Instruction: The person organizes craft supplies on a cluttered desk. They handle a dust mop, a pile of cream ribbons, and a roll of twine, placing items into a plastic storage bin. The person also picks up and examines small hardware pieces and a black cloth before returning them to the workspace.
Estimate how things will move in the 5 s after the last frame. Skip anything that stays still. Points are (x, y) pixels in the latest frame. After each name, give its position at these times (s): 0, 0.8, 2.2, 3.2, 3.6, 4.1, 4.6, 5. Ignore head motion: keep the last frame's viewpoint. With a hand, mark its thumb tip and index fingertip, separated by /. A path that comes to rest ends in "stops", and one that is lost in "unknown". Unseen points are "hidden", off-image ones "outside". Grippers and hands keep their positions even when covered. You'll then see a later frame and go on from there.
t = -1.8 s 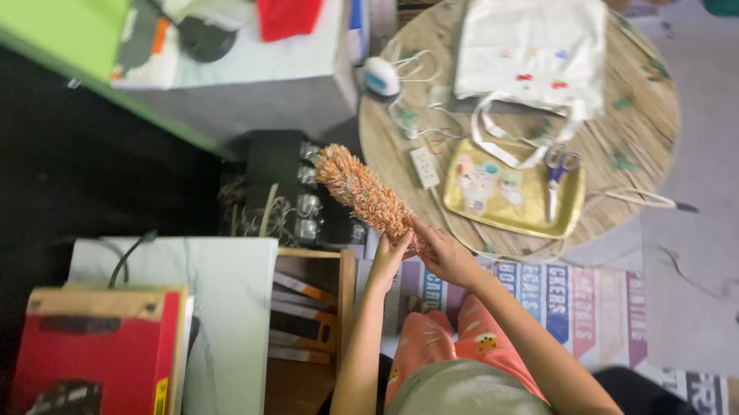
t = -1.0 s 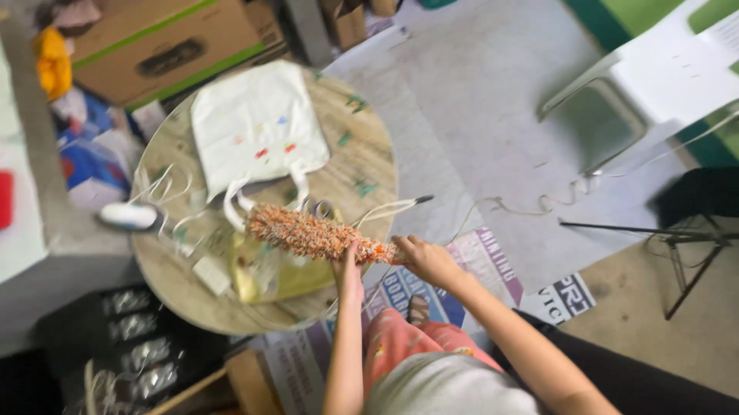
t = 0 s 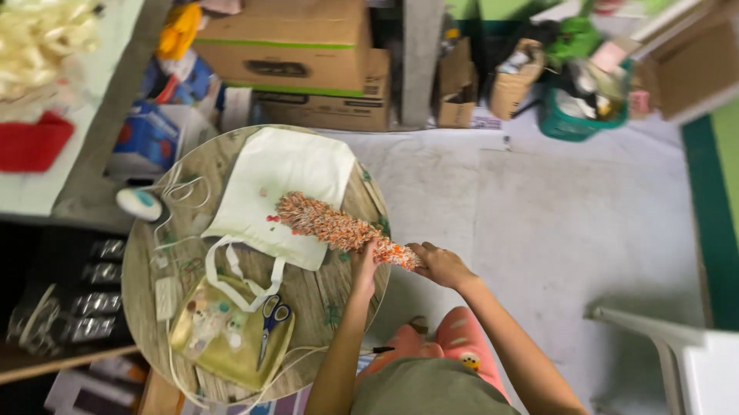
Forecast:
orange fluffy duster: (341, 229) (305, 207) outside outside stops
pile of cream ribbon: (40, 48) (40, 48) (40, 48) (136, 47) (137, 57) (149, 18) outside (149, 2)
left hand: (374, 240)/(366, 235) (345, 194)/(338, 198) outside outside outside outside outside outside
right hand: (413, 269)/(408, 244) (381, 199)/(358, 181) outside outside outside outside outside outside

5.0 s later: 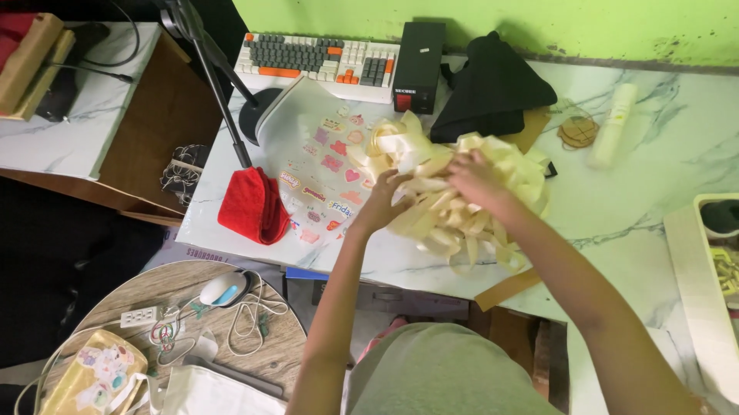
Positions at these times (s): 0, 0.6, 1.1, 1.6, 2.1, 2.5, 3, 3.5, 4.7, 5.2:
pile of cream ribbon: (453, 190) (505, 155) (498, 179) (480, 186) (472, 193) stops
golden brown ribbon: (506, 289) (506, 289) (438, 189) (389, 131) (417, 225) (417, 139) (341, 238) (330, 244) (313, 334) (329, 343)
left hand: (415, 205)/(411, 175) (461, 213)/(455, 178) (428, 173)/(432, 169) (284, 69)/(284, 63) (398, 146)/(402, 124) (282, 188)/(296, 187) (358, 233)/(357, 226) (317, 287)/(324, 292) (269, 286)/(271, 267) (304, 324)/(315, 303)
right hand: (459, 190)/(444, 184) (556, 80)/(571, 65) (496, 174)/(498, 133) (485, 153)/(484, 152) (398, 204)/(391, 122) (555, 44)/(544, 48) (357, 247)/(312, 209) (362, 204)/(342, 196) (303, 331)/(304, 340) (322, 324)/(314, 341)

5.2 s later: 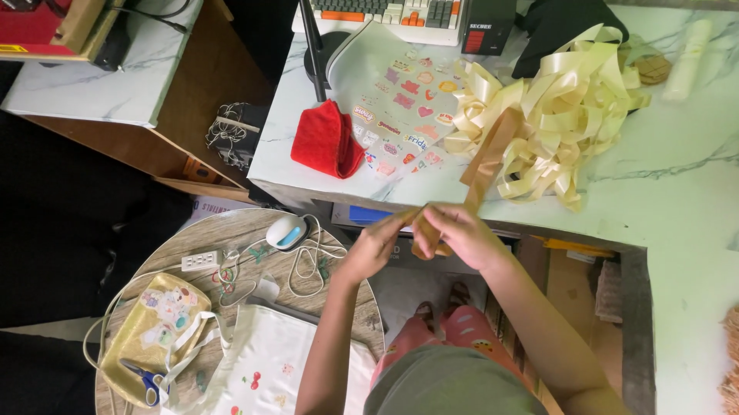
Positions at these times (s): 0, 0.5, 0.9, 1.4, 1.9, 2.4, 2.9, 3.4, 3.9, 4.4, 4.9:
golden brown ribbon: (445, 225) (445, 217) (436, 192) (423, 227) (409, 211) (437, 200) (439, 229) (417, 224) (415, 199) (458, 202) (428, 224)
left hand: (397, 231)/(411, 208) (415, 235)/(426, 224) (415, 225)/(429, 224) (416, 226)/(431, 223) (387, 181)/(397, 169) (415, 216)/(417, 224) (421, 215)/(421, 233) (408, 202)/(422, 220) (393, 187)/(412, 163) (434, 215)/(434, 220) (424, 201)/(437, 218)
right hand: (430, 215)/(418, 235) (453, 185)/(433, 200) (478, 156)/(460, 183) (427, 234)/(407, 205) (424, 241)/(412, 253) (474, 162)/(461, 184) (428, 238)/(413, 206) (445, 211)/(432, 177) (424, 218)/(418, 231) (506, 168)/(478, 160) (425, 240)/(408, 199)

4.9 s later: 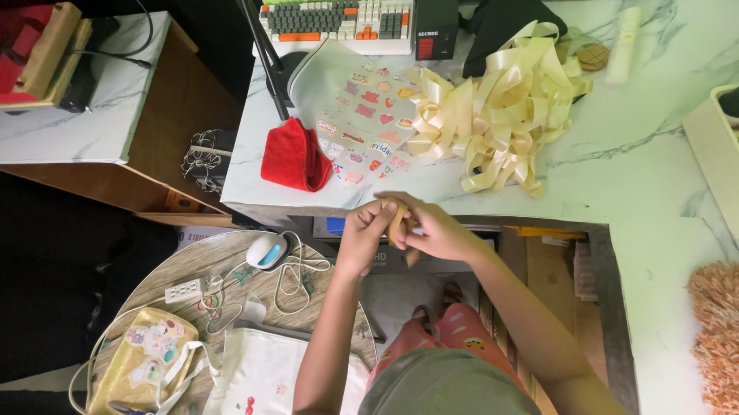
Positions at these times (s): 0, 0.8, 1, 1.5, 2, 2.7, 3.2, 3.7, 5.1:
golden brown ribbon: (400, 225) (414, 220) (430, 212) (401, 221) (401, 228) (389, 224) (393, 210) (428, 219) (408, 214)
left hand: (392, 203)/(408, 218) (403, 232)/(411, 195) (410, 227)/(418, 233) (374, 204)/(394, 208) (354, 205)/(357, 176) (378, 208)/(391, 223) (377, 197)/(397, 185) (411, 227)/(415, 227) (394, 231)/(398, 178)
right hand: (399, 241)/(378, 204) (427, 238)/(418, 263) (471, 174)/(432, 165) (407, 245)/(406, 246) (422, 263)/(418, 275) (433, 206)/(441, 189) (399, 237)/(389, 246) (449, 192)/(427, 190) (426, 252)/(420, 272)

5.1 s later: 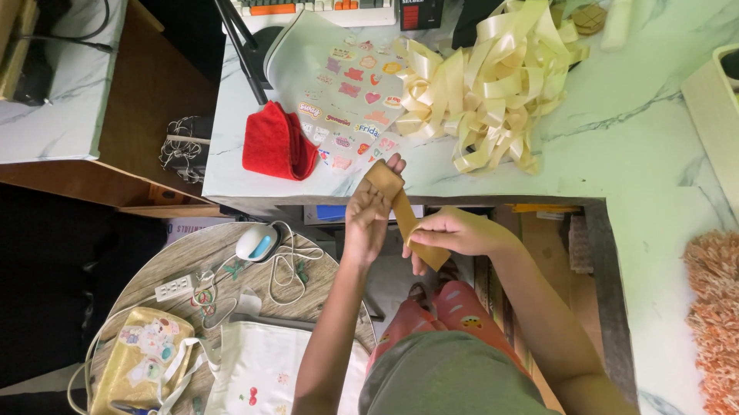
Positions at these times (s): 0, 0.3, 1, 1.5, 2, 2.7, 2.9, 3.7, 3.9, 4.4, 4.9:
golden brown ribbon: (396, 198) (424, 210) (425, 212) (478, 201) (577, 185) (648, 179) (659, 174) outside outside outside outside
left hand: (383, 217)/(384, 161) (417, 222)/(420, 186) (415, 199)/(435, 209) (469, 187)/(480, 201) (559, 176)/(564, 191) (643, 173)/(645, 177) (653, 172)/(650, 174) outside outside outside outside
right hand: (416, 237)/(411, 257) (430, 214)/(419, 233) (442, 207)/(425, 190) (492, 209)/(485, 194) (602, 187)/(594, 168) (658, 183)/(654, 169) (671, 179)/(669, 166) (734, 176)/outside outside outside outside

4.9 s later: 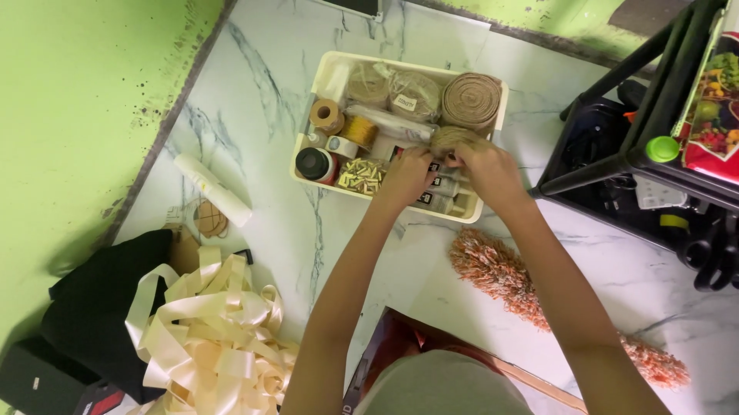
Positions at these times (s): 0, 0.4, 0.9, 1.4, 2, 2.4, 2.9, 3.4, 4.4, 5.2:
golden brown ribbon: (445, 158) (453, 158) (455, 157) (389, 141) (384, 141) (385, 137) (381, 139) (390, 139) stops
left hand: (436, 174)/(433, 159) (434, 173)/(431, 163) (439, 171)/(433, 159) (421, 196)/(411, 182) (387, 174)/(385, 166) (387, 177)/(386, 171) (385, 175)/(385, 168) (404, 169)/(395, 158) (403, 173)/(393, 163) (396, 171)/(387, 158)
right hand: (463, 169)/(464, 160) (466, 170)/(460, 164) (469, 170)/(461, 164) (395, 145)/(395, 136) (389, 140)/(392, 132) (390, 139)/(390, 132) (382, 149)/(384, 139) (402, 147)/(397, 136) (390, 151)/(392, 140) (393, 154)/(395, 142)

